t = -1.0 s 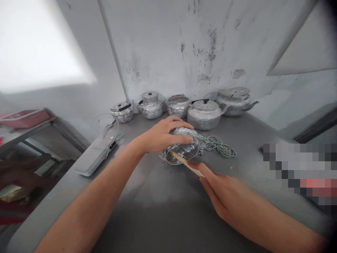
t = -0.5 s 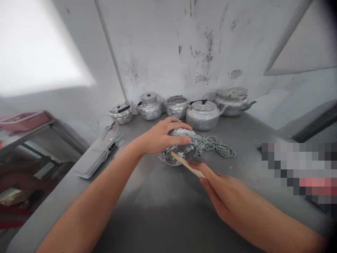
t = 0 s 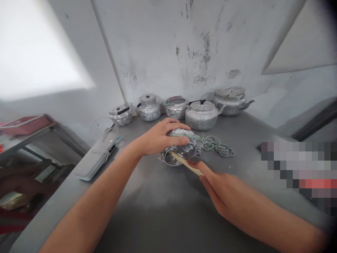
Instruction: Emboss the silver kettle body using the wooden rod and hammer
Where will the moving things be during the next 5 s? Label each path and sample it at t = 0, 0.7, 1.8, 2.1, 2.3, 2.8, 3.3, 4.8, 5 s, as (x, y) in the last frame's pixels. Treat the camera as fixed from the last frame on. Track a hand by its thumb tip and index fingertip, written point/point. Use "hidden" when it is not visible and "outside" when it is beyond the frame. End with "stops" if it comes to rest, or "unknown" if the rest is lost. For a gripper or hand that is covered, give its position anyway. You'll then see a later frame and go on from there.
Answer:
left hand: (191, 140)/(193, 128) (198, 138)/(190, 126) (196, 144)/(180, 125) stops
right hand: (205, 180)/(190, 169) (205, 172)/(191, 160) (198, 177)/(182, 163) (198, 181)/(181, 163) (199, 178)/(180, 160) (198, 178)/(181, 162) (198, 178)/(182, 166) (198, 180)/(184, 168) (198, 180)/(186, 172)

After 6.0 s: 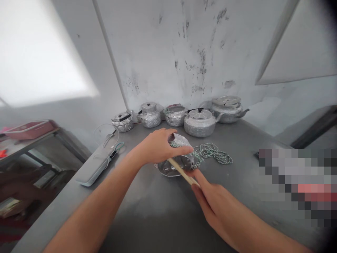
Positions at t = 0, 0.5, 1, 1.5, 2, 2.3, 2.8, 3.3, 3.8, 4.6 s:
right hand: (191, 188)/(183, 175) (195, 185)/(185, 178) (197, 188)/(189, 180) (199, 188)/(193, 192) (199, 188)/(193, 191) (197, 185)/(194, 190) (198, 183)/(195, 190) stops

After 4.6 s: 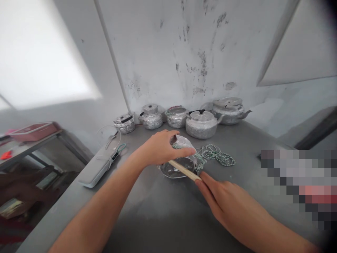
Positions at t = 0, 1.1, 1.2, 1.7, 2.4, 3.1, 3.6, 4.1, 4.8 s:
right hand: (198, 184)/(198, 189) (200, 184)/(202, 190) (200, 184)/(202, 190) (204, 186)/(199, 190) (201, 187)/(199, 192) (202, 186)/(199, 193) (203, 187)/(198, 191) (203, 186)/(199, 190) (205, 188)/(199, 189)

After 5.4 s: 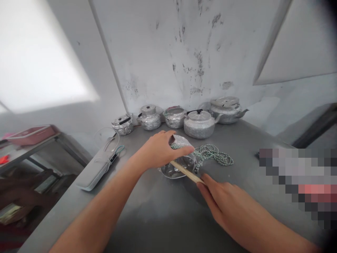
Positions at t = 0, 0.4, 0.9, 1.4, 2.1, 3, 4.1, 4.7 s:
dented silver kettle body wrapped with cord: (177, 157) (177, 156) (177, 156) (177, 156) (177, 156) (169, 138) (160, 136) (161, 136)
wooden-handled hammer: (195, 179) (193, 180) (194, 179) (194, 179) hidden (218, 143) (231, 144) (223, 160)
left hand: (195, 148)/(176, 133) (195, 148)/(176, 132) (194, 148)/(177, 133) (194, 149)/(177, 133) (193, 148)/(177, 132) (181, 145)/(172, 124) (150, 120)/(159, 126) (150, 119)/(159, 123)

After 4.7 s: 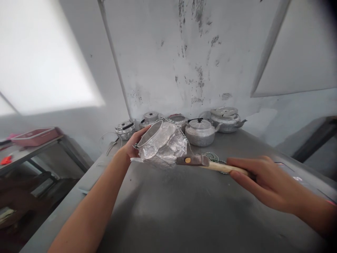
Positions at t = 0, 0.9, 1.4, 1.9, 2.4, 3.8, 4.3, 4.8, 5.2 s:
dented silver kettle body wrapped with cord: (162, 143) (165, 144) (170, 154) (176, 164) (177, 163) (179, 160) (178, 160) (178, 162) (178, 163)
wooden-handled hammer: (222, 168) (220, 172) (206, 170) (196, 183) (193, 191) hidden hidden (191, 200) (192, 195)
left hand: (153, 126)/(161, 131) (155, 124)/(160, 133) (167, 138)/(163, 141) (186, 159)/(176, 142) (192, 156)/(179, 140) (185, 155)/(180, 139) (189, 156)/(182, 140) stops
right hand: (227, 173)/(246, 185) (224, 177)/(238, 188) (212, 176)/(226, 190) (200, 186)/(204, 201) (197, 201)/(201, 212) unknown

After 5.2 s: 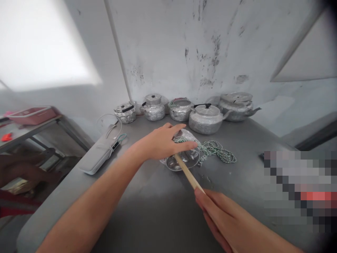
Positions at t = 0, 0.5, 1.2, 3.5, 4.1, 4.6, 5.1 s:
left hand: (198, 144)/(187, 125) (197, 144)/(187, 125) (201, 140)/(196, 135) (202, 139)/(199, 138) stops

